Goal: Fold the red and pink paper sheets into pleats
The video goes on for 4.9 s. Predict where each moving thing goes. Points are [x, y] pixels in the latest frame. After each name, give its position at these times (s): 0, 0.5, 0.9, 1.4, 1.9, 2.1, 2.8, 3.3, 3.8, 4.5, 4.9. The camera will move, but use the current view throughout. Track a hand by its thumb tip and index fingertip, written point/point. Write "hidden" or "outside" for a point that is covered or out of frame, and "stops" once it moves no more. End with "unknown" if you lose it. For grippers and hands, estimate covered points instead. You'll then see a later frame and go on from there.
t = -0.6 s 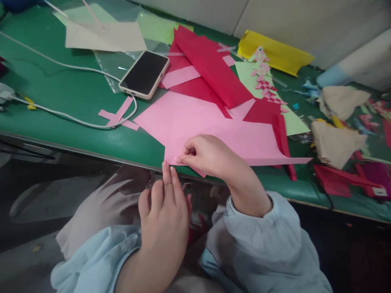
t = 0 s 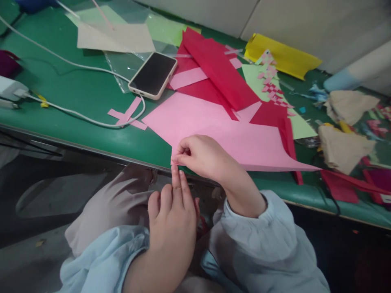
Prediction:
left hand: [190, 196]/[183, 173] [189, 195]/[182, 175] [181, 193]/[180, 168] [182, 190]/[180, 163] [187, 189]/[184, 159] [185, 187]/[185, 160] [183, 185]/[186, 159] [184, 189]/[198, 165] [187, 189]/[195, 165] [197, 189]/[205, 165] [196, 188]/[209, 166]
right hand: [176, 157]/[176, 165] [176, 158]/[176, 165] [176, 158]/[177, 166] [207, 163]/[216, 169] [207, 161]/[215, 166] [206, 162]/[216, 167] [209, 162]/[218, 166] [208, 162]/[217, 168] [208, 163]/[217, 167] [222, 164]/[235, 168] [223, 165]/[239, 169]

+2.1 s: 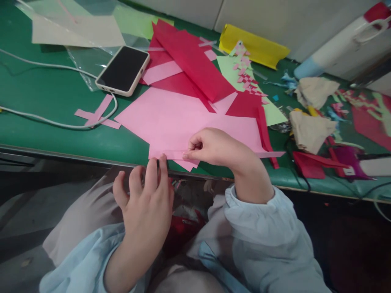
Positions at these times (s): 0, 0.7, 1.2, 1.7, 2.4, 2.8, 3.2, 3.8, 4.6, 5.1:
left hand: [166, 183]/[164, 156] [164, 181]/[165, 155] [166, 185]/[178, 160] [169, 185]/[175, 160] [178, 184]/[184, 159] [178, 182]/[188, 159] [177, 183]/[191, 160] [186, 185]/[197, 161] [195, 183]/[203, 159] [195, 182]/[211, 161]
right hand: [186, 156]/[196, 160] [188, 156]/[197, 159] [188, 156]/[196, 161] [188, 157]/[197, 160] [202, 157]/[214, 159] [203, 157]/[217, 159] [202, 158]/[216, 159] [219, 158]/[234, 161] [220, 159]/[232, 161] [221, 159]/[229, 160]

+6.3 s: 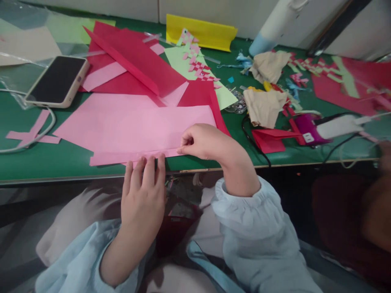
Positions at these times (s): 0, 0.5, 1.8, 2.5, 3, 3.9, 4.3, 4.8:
large pink paper sheet: [135, 129] [135, 128] [127, 132] [126, 132] [127, 133] [129, 133] [130, 133] [133, 133]
left hand: [161, 181]/[162, 156] [160, 180]/[170, 157] [153, 184]/[154, 161] [153, 183]/[160, 160] [155, 181]/[166, 159] [154, 180]/[172, 157] [169, 181]/[173, 157] [170, 179]/[182, 156]
right hand: [180, 152]/[188, 155] [181, 152]/[186, 153] [161, 157]/[172, 155] [177, 155]/[190, 155] [176, 156]/[188, 155] [178, 156]/[189, 154] [191, 153]/[200, 153] [190, 155]/[198, 152]

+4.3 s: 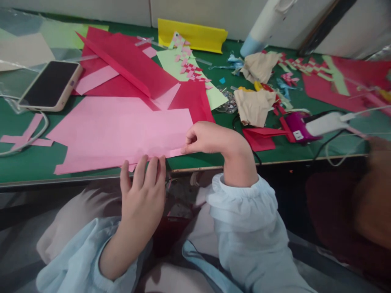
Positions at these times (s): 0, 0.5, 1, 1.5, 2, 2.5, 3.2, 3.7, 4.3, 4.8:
left hand: [161, 180]/[164, 157] [162, 178]/[173, 156] [163, 176]/[176, 155] [172, 176]/[179, 154] [172, 177]/[177, 155] [168, 179]/[171, 157] [167, 181]/[171, 156] [166, 181]/[171, 158] [165, 181]/[177, 160] [168, 179]/[182, 158]
right hand: [183, 153]/[191, 152] [182, 154]/[190, 152] [188, 154]/[198, 152] [195, 149]/[202, 150] [193, 151]/[195, 152] [191, 154]/[192, 156] [181, 157]/[192, 156] [183, 157]/[190, 154] [193, 154]/[199, 156] [193, 155]/[196, 153]

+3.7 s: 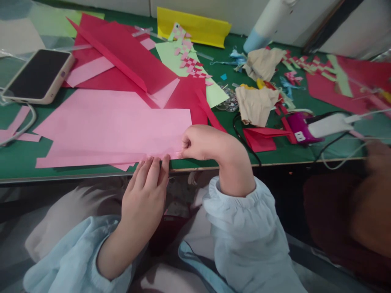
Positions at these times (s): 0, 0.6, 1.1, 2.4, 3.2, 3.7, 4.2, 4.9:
left hand: [161, 181]/[167, 157] [160, 181]/[173, 159] [163, 179]/[179, 158] [162, 178]/[191, 156] [167, 176]/[192, 154] [162, 180]/[173, 157] [166, 183]/[165, 159] [143, 182]/[134, 160]
right hand: [180, 156]/[187, 153] [191, 154]/[196, 156] [190, 155]/[194, 152] [200, 154]/[200, 152] [195, 155]/[200, 147] [195, 155]/[200, 147] [195, 155]/[202, 150] [195, 154]/[204, 153]

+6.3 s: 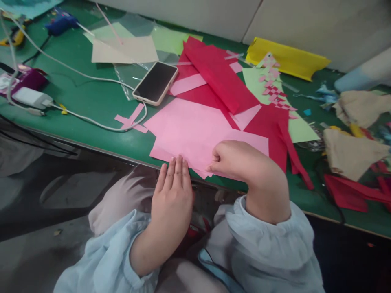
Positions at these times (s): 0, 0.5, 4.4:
left hand: [187, 184]/[184, 161] [177, 179]/[170, 156] [152, 89]/[137, 82]

